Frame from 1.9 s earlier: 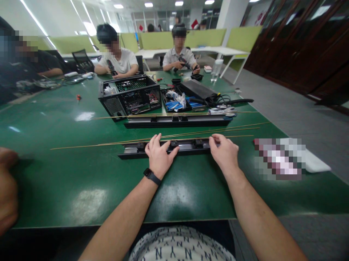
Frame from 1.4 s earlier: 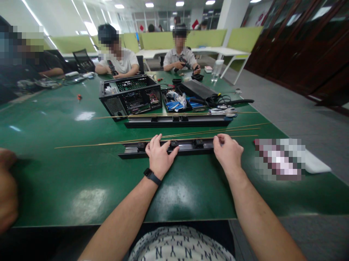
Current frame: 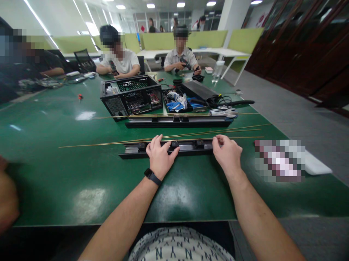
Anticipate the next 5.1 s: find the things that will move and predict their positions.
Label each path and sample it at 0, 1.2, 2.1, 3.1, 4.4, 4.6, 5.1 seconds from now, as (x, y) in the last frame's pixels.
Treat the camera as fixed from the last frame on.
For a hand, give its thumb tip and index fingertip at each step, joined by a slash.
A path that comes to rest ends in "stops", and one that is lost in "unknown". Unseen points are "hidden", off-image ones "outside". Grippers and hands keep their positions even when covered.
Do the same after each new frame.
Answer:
right hand: (215, 138)/(215, 137) (213, 139)/(214, 138) (208, 141)/(208, 138) (206, 142)/(204, 138) (215, 138)/(213, 138) (215, 138)/(214, 138) (212, 140)/(208, 138)

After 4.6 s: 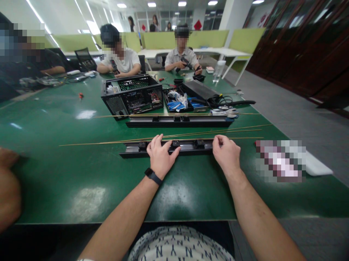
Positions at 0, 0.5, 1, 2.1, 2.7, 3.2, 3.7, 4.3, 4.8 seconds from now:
long thin brass rod: (161, 141) (158, 141) (154, 141) (161, 140) (161, 141) (159, 141) (159, 141) (154, 141) (150, 141)
right hand: (216, 138)/(214, 138) (212, 140)/(209, 138) (210, 141)/(205, 138) (220, 139)/(217, 137) (228, 137)/(232, 134) (228, 137)/(227, 137) (223, 138)/(222, 138) (218, 138)/(217, 139) (215, 139)/(213, 139)

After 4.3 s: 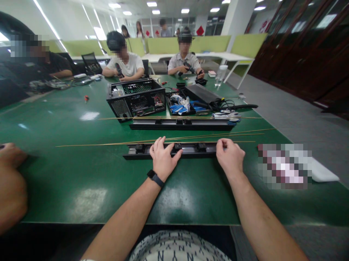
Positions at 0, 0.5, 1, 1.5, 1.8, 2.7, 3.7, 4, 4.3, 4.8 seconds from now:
long thin brass rod: (156, 143) (153, 144) (154, 143) (154, 143) (153, 143) (141, 144) (136, 144) (133, 144) stops
right hand: (220, 141)/(219, 142) (217, 142)/(215, 142) (215, 142)/(214, 141) (215, 142)/(214, 141) (214, 143)/(213, 141) (211, 143)/(209, 141) (213, 144)/(211, 140) (210, 145)/(207, 141) (213, 144)/(211, 140) (211, 145)/(209, 139)

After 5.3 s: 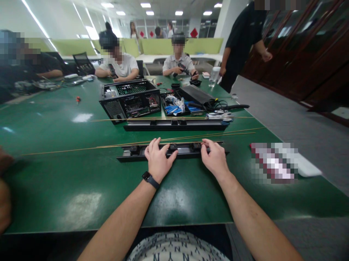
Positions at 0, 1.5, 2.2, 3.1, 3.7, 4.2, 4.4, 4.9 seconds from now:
long thin brass rod: (125, 146) (131, 146) (133, 146) (138, 146) stops
right hand: (204, 145)/(202, 140) (212, 143)/(209, 140) (211, 143)/(208, 140) stops

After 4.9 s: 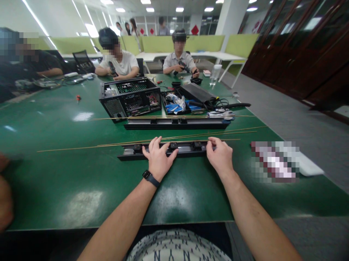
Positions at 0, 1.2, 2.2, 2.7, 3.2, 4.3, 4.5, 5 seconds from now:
long thin brass rod: (140, 144) (141, 145) (142, 145) (143, 144) (146, 144) (149, 144) (150, 143) (152, 143)

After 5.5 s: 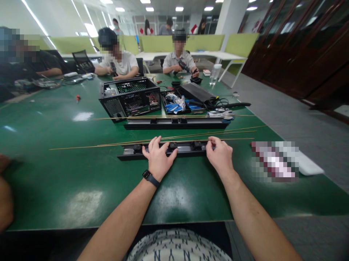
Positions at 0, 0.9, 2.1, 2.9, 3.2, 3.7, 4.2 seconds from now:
long thin brass rod: (152, 143) (155, 142) (159, 142) stops

